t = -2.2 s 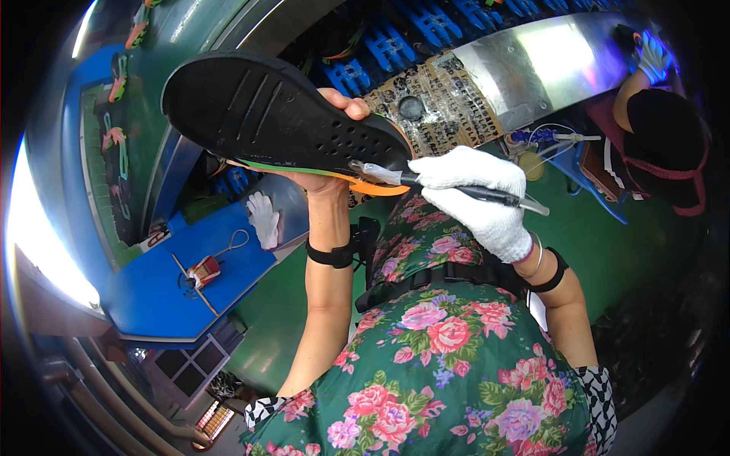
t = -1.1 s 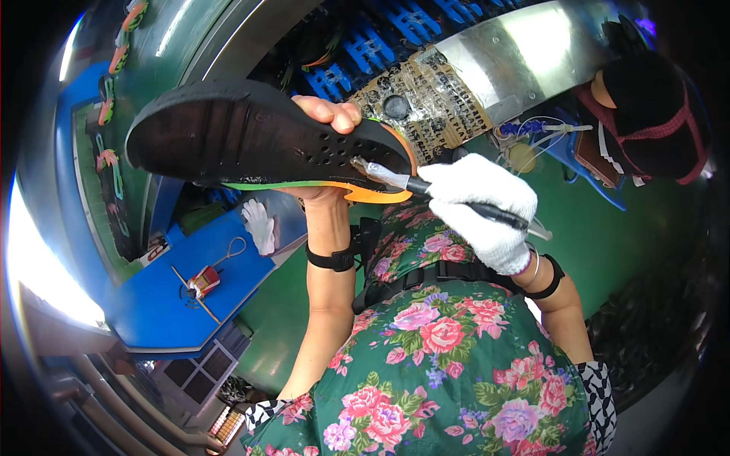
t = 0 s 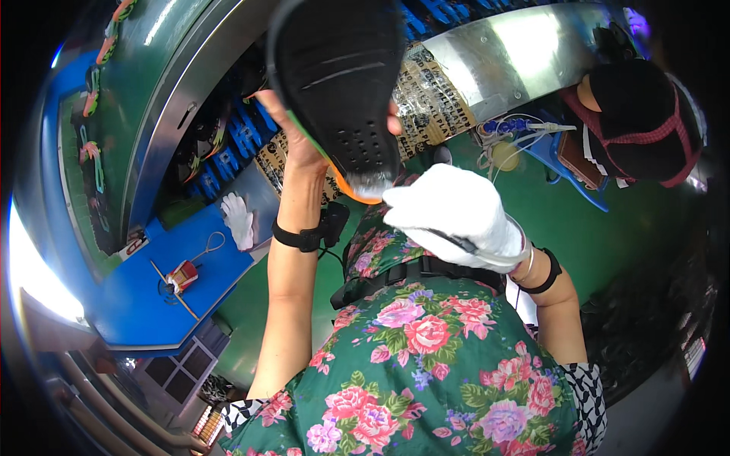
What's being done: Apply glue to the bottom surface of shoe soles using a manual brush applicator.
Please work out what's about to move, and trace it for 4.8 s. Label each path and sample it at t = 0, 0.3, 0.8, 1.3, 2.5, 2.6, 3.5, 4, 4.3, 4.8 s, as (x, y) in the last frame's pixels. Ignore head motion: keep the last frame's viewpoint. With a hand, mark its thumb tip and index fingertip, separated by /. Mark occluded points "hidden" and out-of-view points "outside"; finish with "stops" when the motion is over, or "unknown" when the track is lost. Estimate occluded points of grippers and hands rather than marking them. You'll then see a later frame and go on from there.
black shoe sole with orange and green trim: (342, 91) (379, 96) (401, 115) (374, 127) (357, 123) (352, 102) (287, 100) (311, 91) (347, 98) (375, 91)
glue brush applicator with tube: (416, 217) (416, 217) (422, 207) (449, 126) (392, 125) (371, 160) (373, 208) (392, 199) (390, 199) (392, 224)
left hand: (231, 106)/(371, 58) (270, 81)/(399, 79) (349, 67)/(411, 96) (347, 110)/(370, 99) (324, 127)/(387, 103) (309, 122)/(376, 92) (245, 124)/(312, 57) (261, 116)/(344, 68) (286, 104)/(369, 82) (304, 98)/(363, 84)
right hand: (412, 225)/(398, 218) (414, 234)/(391, 226) (414, 221)/(397, 218) (424, 129)/(419, 110) (391, 170)/(371, 136) (384, 166)/(368, 142) (377, 221)/(355, 215) (388, 215)/(377, 205) (394, 212)/(374, 202) (393, 231)/(378, 222)

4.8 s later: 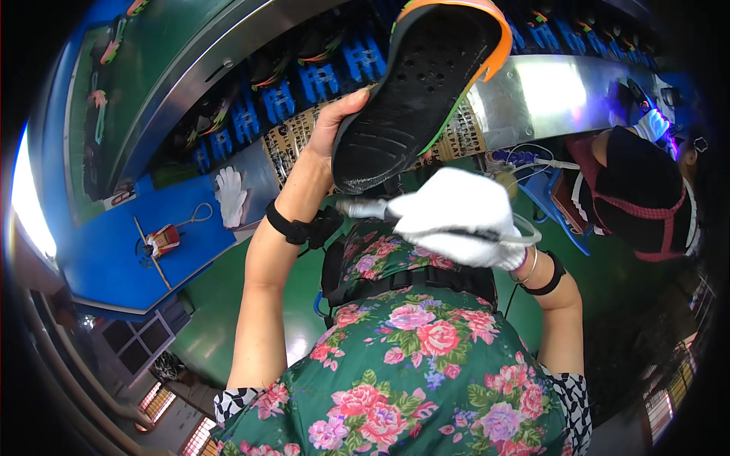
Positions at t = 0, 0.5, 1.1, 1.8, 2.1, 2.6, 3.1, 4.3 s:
black shoe sole with orange and green trim: (416, 97) (398, 121) hidden hidden hidden hidden hidden hidden
glue brush applicator with tube: (416, 220) (447, 87) (383, 155) (460, 155) (472, 162) (456, 146) (475, 153) (375, 173)
black shoe sole with orange and green trim: hidden hidden hidden hidden outside outside (239, 42) (376, 140)
left hand: (352, 84)/(404, 87) (363, 112)/(416, 117) (119, 159)/(133, 106) unknown
right hand: (414, 227)/(405, 215) (444, 95)/(434, 77) (383, 163)/(375, 148) (455, 157)/(454, 145) (467, 161)/(466, 150) (456, 148)/(454, 135) (478, 155)/(469, 137) (381, 189)/(370, 182)

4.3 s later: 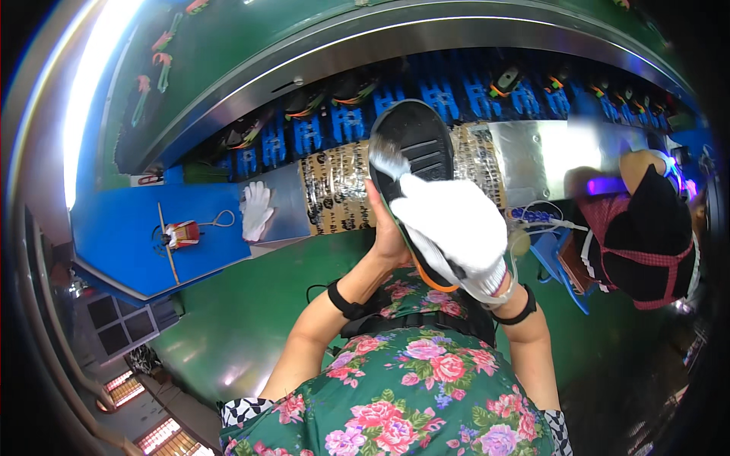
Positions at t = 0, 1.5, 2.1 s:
glue brush applicator with tube: (424, 207) (434, 222) (432, 232)
black shoe sole with orange and green trim: (415, 182) (386, 160) (362, 147)
left hand: (361, 181)/(430, 173) (340, 167)/(431, 178) (296, 167)/(404, 141)
right hand: (425, 223)/(420, 215) (428, 247)/(422, 227) (427, 250)/(425, 234)

